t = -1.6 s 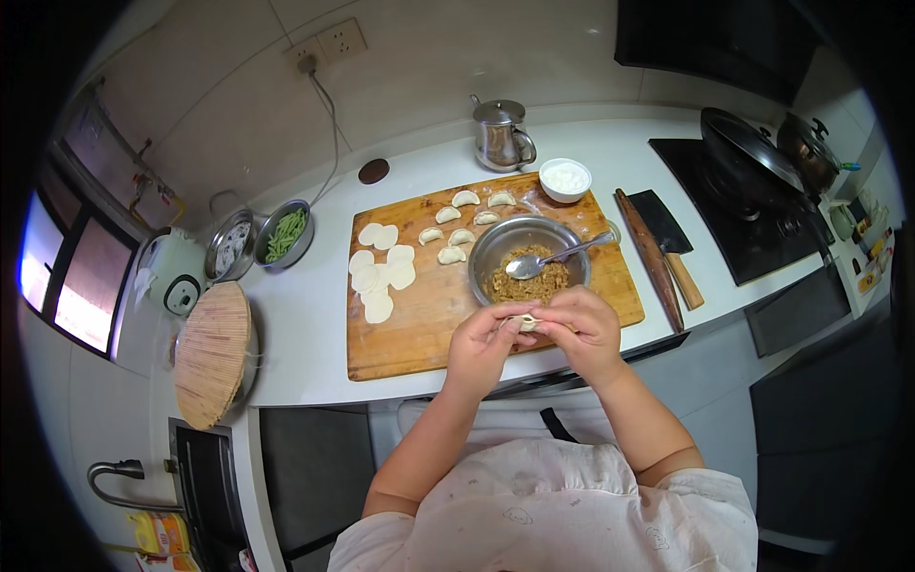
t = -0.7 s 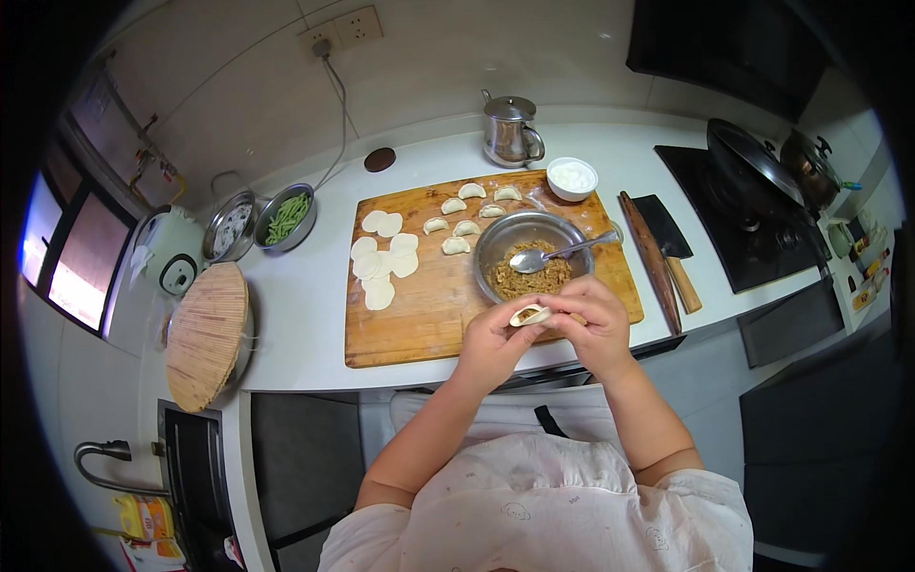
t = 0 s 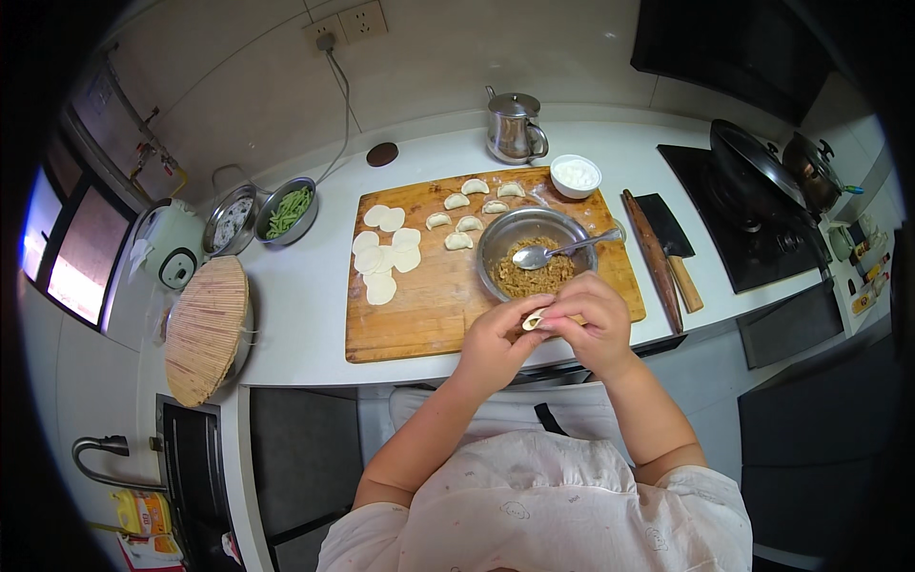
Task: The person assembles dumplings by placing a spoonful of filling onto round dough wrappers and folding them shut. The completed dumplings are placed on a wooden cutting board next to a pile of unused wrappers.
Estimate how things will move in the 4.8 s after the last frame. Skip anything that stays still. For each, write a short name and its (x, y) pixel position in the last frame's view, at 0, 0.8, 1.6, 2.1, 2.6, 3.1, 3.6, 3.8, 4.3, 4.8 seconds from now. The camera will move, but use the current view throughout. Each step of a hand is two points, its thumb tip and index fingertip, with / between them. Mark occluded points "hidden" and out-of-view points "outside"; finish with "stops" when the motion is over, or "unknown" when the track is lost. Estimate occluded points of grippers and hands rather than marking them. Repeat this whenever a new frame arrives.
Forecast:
folded dumpling: (536, 319) (537, 316) (545, 335) (542, 329) (535, 312) (529, 307) (522, 299) (517, 299) (511, 296) (493, 289)
left hand: (543, 332)/(548, 300) (539, 327)/(543, 293) (543, 331)/(552, 311) (542, 327)/(545, 296) (537, 316)/(537, 277) (530, 306)/(534, 279) (526, 301)/(531, 278) (520, 301)/(526, 277) (514, 296)/(520, 276) (486, 290)/(491, 270)
right hand: (542, 322)/(549, 313) (543, 316)/(544, 307) (545, 311)/(543, 300) (536, 309)/(536, 302) (539, 297)/(546, 298) (537, 296)/(545, 300) (533, 296)/(540, 300) (534, 296)/(537, 296) (526, 302)/(529, 296) (509, 299)/(514, 281)

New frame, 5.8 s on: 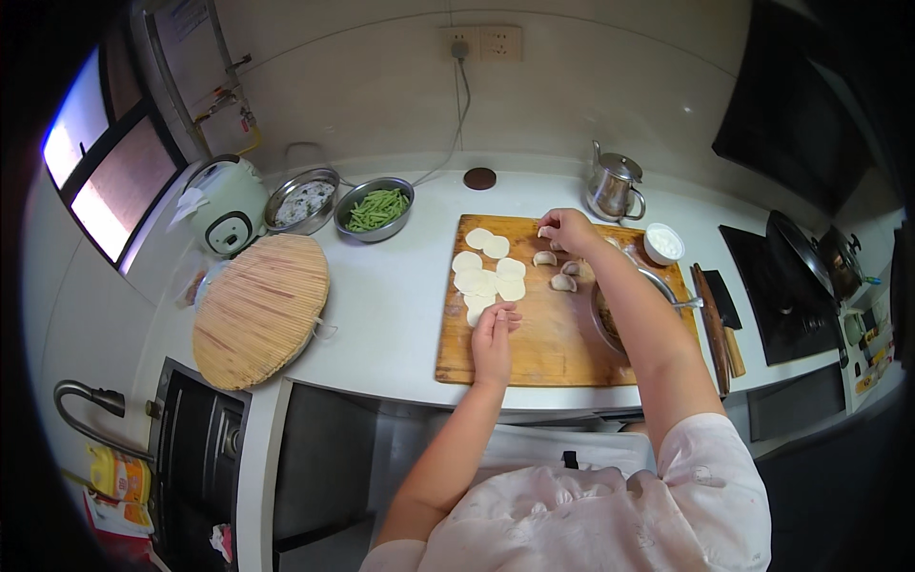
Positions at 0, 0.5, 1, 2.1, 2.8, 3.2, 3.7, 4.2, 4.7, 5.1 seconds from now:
folded dumpling: (546, 232) (524, 231) hidden (534, 236) stops
round dough wrapper: (496, 246) (496, 246) (497, 247) (556, 303) (593, 311) (578, 304) (584, 299) (584, 303) stops
metal spoon: (683, 305) (683, 305) (683, 305) (683, 305) (664, 307) (672, 292) (655, 301) (660, 309) (650, 323) (645, 328)
left hand: (502, 312)/(513, 305) (490, 313)/(493, 302) (492, 314)/(496, 302) (519, 308)/(535, 294) (557, 295)/(565, 290) (541, 294)/(552, 291) (551, 295)/(558, 288) (551, 294)/(560, 289) (551, 300)/(561, 290) (551, 302)/(561, 292)
right hand: (543, 234)/(541, 230) (520, 233)/(520, 230) (503, 239)/(504, 233) (647, 271)/(644, 266) (677, 300)/(672, 287) (673, 290)/(664, 293) (654, 304)/(646, 302) (656, 319)/(650, 314) (644, 335)/(642, 328) (634, 340)/(632, 334)

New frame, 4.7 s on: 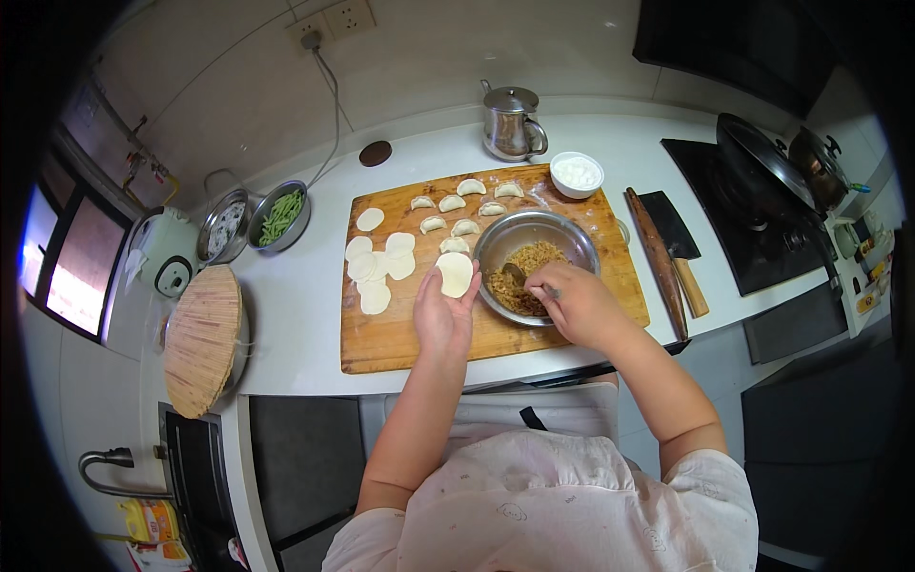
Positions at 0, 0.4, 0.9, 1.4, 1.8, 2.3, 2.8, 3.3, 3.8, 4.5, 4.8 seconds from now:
round dough wrapper: (455, 275) (456, 276) (455, 275) (457, 258) (459, 268) (461, 270) (460, 267) (513, 255) stops
metal spoon: (530, 283) (519, 291) (543, 251) (582, 243) (548, 271) (531, 291) (565, 256) (597, 236) (575, 267) (562, 275) (553, 288)
left hand: (435, 270)/(449, 256) (436, 272)/(449, 258) (435, 272)/(449, 256) (445, 254)/(451, 235) (445, 266)/(448, 247) (447, 267)/(449, 247) (444, 266)/(451, 244) (490, 245)/(507, 232) (495, 238)/(514, 224) (481, 236)/(510, 222) (482, 239)/(514, 228)
right hand: (538, 293)/(535, 286) (522, 303)/(519, 296) (561, 234)/(548, 244) (606, 232)/(591, 235) (547, 269)/(545, 264) (542, 294)/(537, 292) (589, 243)/(573, 245) (638, 226)/(617, 227) (580, 282)/(575, 265) (580, 312)/(557, 291) (579, 321)/(552, 308)

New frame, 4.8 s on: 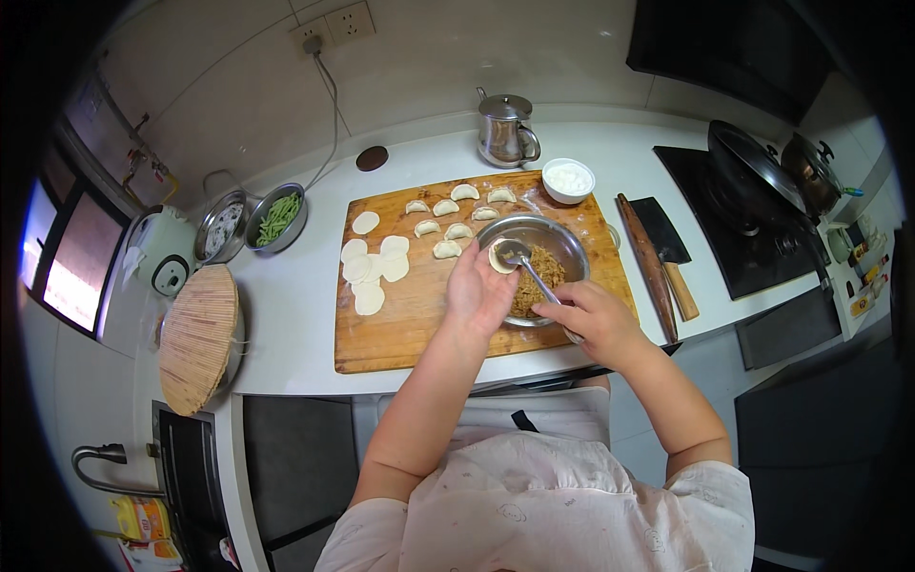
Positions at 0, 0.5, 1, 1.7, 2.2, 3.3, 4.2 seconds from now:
round dough wrapper: (505, 255) (505, 254) (514, 261) (509, 261) (503, 260) (511, 268) (517, 274)
metal spoon: (542, 287) (587, 249) (586, 242) (574, 239) (580, 235) (569, 258) (572, 258)
left hand: (474, 242)/(506, 231) (472, 240)/(503, 228) (487, 240)/(520, 235) (481, 243)/(513, 234) (472, 242)/(501, 233) (480, 249)/(516, 244) (491, 250)/(525, 250)
right hand: (568, 322)/(541, 309) (624, 251)/(606, 249) (617, 232)/(602, 238) (608, 224)/(596, 232) (615, 223)/(600, 227) (602, 256)/(586, 258) (604, 250)/(589, 254)

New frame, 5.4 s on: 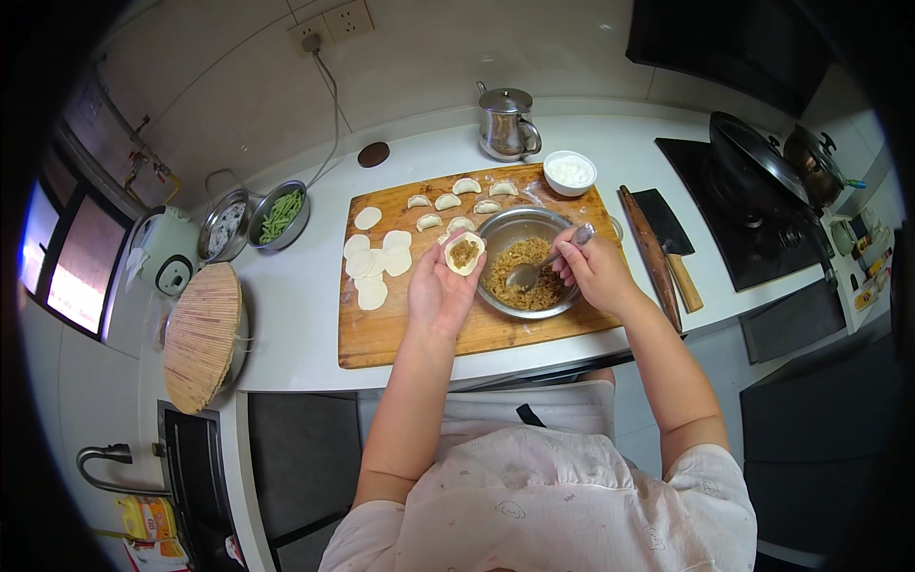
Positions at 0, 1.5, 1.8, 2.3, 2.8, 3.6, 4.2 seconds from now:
right hand: (563, 246)/(557, 255) (578, 233)/(570, 242) (557, 238)/(552, 248) (550, 239)/(545, 250) (555, 229)/(545, 239) (554, 237)/(547, 248) (568, 224)/(557, 234)

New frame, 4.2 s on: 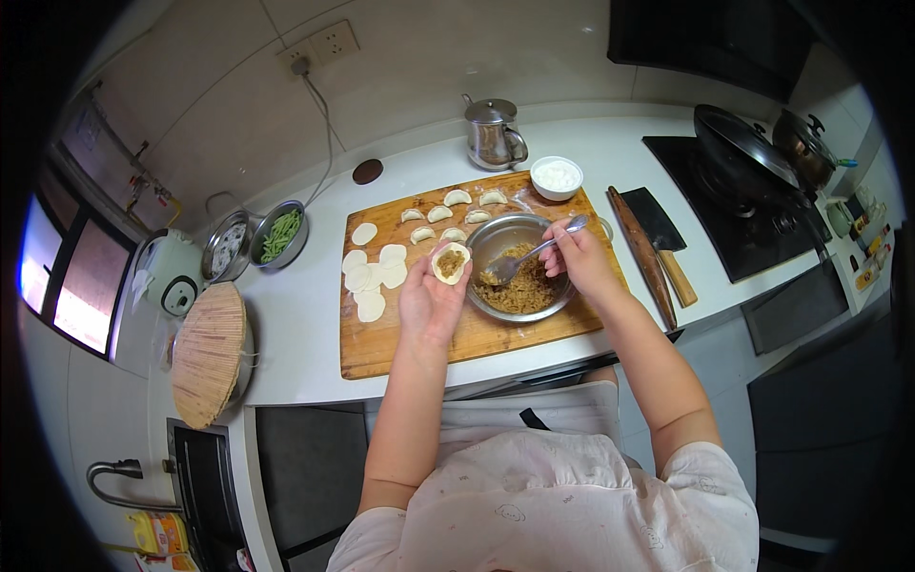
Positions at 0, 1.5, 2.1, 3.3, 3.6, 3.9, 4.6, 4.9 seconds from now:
round dough wrapper: (450, 263) (480, 263) (490, 272) (481, 267) (481, 271) (468, 263) (479, 269) (498, 270)
metal spoon: (535, 250) (541, 241) (544, 235) (548, 238) (535, 244) (561, 242) (558, 258) (558, 258)
left hand: (422, 258)/(445, 242) (451, 255)/(477, 238) (463, 257)/(491, 246) (456, 255)/(482, 241) (456, 256)/(483, 244) (438, 257)/(462, 242) (495, 282)/(481, 246) (508, 283)/(504, 253)
right hand: (556, 228)/(546, 239) (574, 229)/(559, 238) (570, 218)/(559, 228) (581, 216)/(566, 225) (563, 221)/(551, 231) (585, 223)/(574, 230) (619, 251)/(617, 247) (559, 285)/(562, 261)

